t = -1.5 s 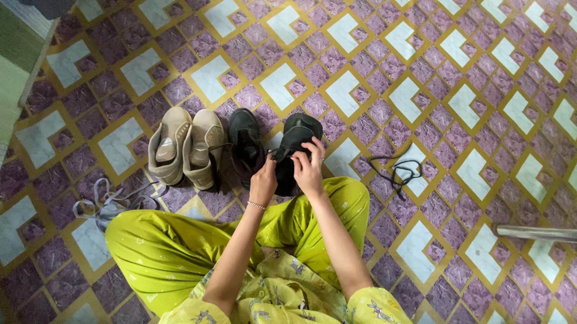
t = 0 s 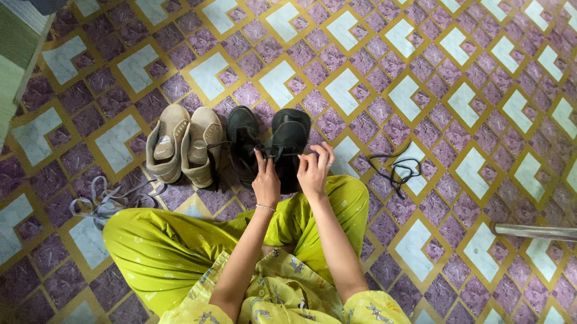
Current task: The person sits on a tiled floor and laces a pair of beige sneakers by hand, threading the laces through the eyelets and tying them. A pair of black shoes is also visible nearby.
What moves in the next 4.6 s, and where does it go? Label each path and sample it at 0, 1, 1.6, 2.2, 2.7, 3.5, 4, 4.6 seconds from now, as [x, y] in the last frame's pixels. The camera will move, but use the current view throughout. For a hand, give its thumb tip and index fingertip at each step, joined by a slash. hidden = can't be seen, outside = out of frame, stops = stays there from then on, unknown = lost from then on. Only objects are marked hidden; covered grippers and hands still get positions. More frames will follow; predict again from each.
black shoelace: [293, 155] [326, 159] [294, 156] [300, 161] [318, 160] [331, 166] [317, 156] [330, 161]
left hand: [272, 166]/[269, 157] [268, 170]/[267, 151] [270, 171]/[266, 153] [267, 165]/[260, 148] stops
right hand: [301, 154]/[305, 158] [337, 158]/[344, 161] [290, 157]/[295, 157] [301, 160]/[304, 162] [332, 159]/[333, 161] [292, 162]/[297, 163] [321, 156]/[325, 159] [353, 157]/[355, 159]

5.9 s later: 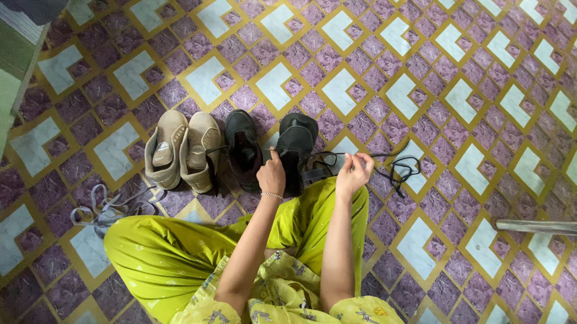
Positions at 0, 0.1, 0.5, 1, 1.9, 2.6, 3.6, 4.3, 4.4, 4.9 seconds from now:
black high-top shoe with strap: [295, 150] [296, 150] [296, 150] [293, 151] [279, 147] [277, 149] [314, 151] [364, 150] stops
black high-top shoe with lace: [243, 147] [243, 147] [243, 147] [243, 147] [243, 147] [243, 147] [274, 149] [330, 142] stops
black shoelace: [326, 157] [326, 158] [313, 158] [330, 156] [312, 164] [392, 169] [396, 186] stops
beige sneaker: [200, 152] [200, 152] [200, 152] [200, 152] [200, 152] [200, 152] [200, 152] [200, 152] [200, 152] [191, 163]
left hand: [274, 162]/[271, 147] [275, 162]/[272, 148] [274, 161]/[272, 150] [270, 158]/[272, 148] [269, 149]/[265, 151] [276, 138]/[265, 137] [288, 171]/[275, 167] [332, 170]/[329, 153] [316, 169]/[315, 154] [161, 187]/[161, 175]
right hand: [348, 155]/[350, 156] [350, 154]/[352, 155] [301, 155]/[312, 152] [305, 164]/[310, 164] [320, 171]/[322, 148] [399, 172]/[415, 165] [332, 163]/[334, 151] [371, 161]/[393, 151] [360, 157]/[375, 146] [213, 170]/[222, 153]

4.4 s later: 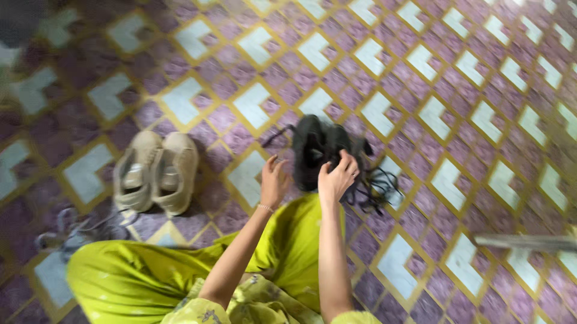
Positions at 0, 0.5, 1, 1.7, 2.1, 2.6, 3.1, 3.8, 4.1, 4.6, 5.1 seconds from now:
beige sneaker: [175, 173] [158, 175] [173, 177] [214, 201] [194, 214] stops
light grey shoelace: [74, 231] [74, 231] [70, 236] [87, 226] [85, 240] [155, 171] [197, 193] [212, 188] [216, 187] [218, 180] [230, 192]
left hand: [288, 176]/[287, 161] [128, 199]/[128, 187] [121, 207]/[115, 207] [161, 208]/[158, 205] [186, 202]/[190, 190] [59, 185]/[64, 182] [156, 191]/[157, 189] [178, 193]/[181, 195] [210, 182]/[211, 178] [211, 177]/[211, 176] [211, 183]/[205, 184]
right hand: [330, 163]/[343, 152] [185, 180]/[194, 162] [196, 178]/[192, 162] [232, 207]/[231, 189] [178, 224]/[172, 171] [268, 158]/[265, 153] [235, 177]/[237, 156] [251, 181]/[251, 178] [215, 186]/[213, 181] [226, 174]/[224, 180] [230, 187]/[232, 186]

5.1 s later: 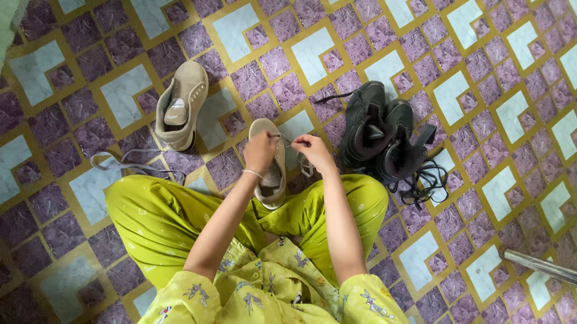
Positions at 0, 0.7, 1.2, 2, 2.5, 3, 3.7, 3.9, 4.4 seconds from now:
beige sneaker: [268, 166] [260, 176] [262, 177] [267, 169] stops
light grey shoelace: [296, 151] [311, 159] stops
left hand: [277, 137]/[270, 137] [271, 165]/[265, 160] [274, 174]/[268, 167] [268, 148]/[268, 151] [274, 152]/[275, 149] [248, 144]/[248, 141] [248, 147]/[243, 143] [255, 156]/[248, 150] [247, 157]/[250, 153]
right hand: [293, 146]/[293, 144] [279, 158]/[281, 155] [280, 166]/[282, 164] [280, 150]/[278, 146] [287, 149]/[285, 145] [269, 162]/[279, 140] [255, 144]/[256, 143] [259, 145]/[261, 143] [255, 149]/[256, 148]

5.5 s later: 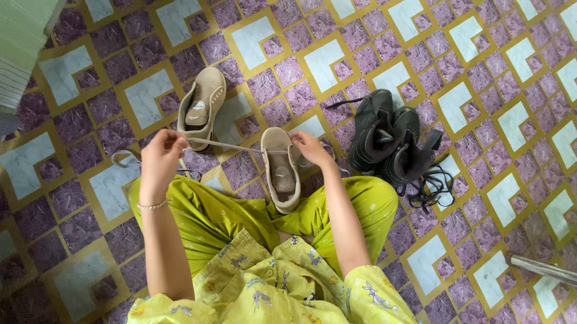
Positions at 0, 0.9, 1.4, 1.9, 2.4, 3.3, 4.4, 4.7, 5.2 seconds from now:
light grey shoelace: [243, 148] [237, 152] [264, 155] [280, 152] [276, 151] [287, 154] [351, 149] [358, 143] [335, 174]
left hand: [181, 139]/[182, 139] [94, 123]/[109, 124] [129, 93]/[132, 92] [270, 149]/[262, 146] [258, 151]/[254, 151] [235, 117]/[234, 116] [315, 143]/[319, 138] [320, 113]/[325, 109] [338, 31]/[350, 57]
right hand: [293, 142]/[289, 135] [307, 156]/[306, 152] [334, 147]/[337, 141] [294, 152]/[295, 148] [297, 150]/[295, 146] [352, 140]/[350, 130] [447, 161]/[424, 155] [436, 146]/[428, 134] [490, 119]/[459, 124]

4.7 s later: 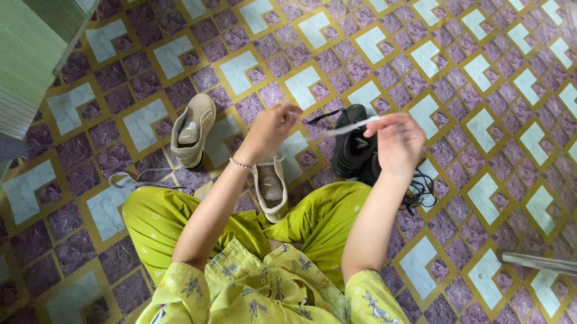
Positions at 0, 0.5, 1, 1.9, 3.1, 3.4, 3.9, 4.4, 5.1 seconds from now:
light grey shoelace: [329, 133] [305, 151] [289, 162] [286, 128] [240, 174] [240, 174] [240, 173] [241, 179] [235, 173]
left hand: [295, 113]/[300, 110] [288, 31]/[302, 52] outside/[300, 7] outside [249, 183]/[249, 177] [250, 183]/[250, 179] [250, 177]/[252, 179] [238, 191]/[234, 192] [252, 178]/[250, 176]
right hand: [390, 126]/[383, 118] [419, 92]/[400, 101] [418, 79]/[398, 85] [309, 51]/[316, 42] [258, 179]/[259, 175] [261, 177]/[260, 173] [259, 179]/[260, 173] [261, 169]/[261, 165] [264, 175]/[266, 173]

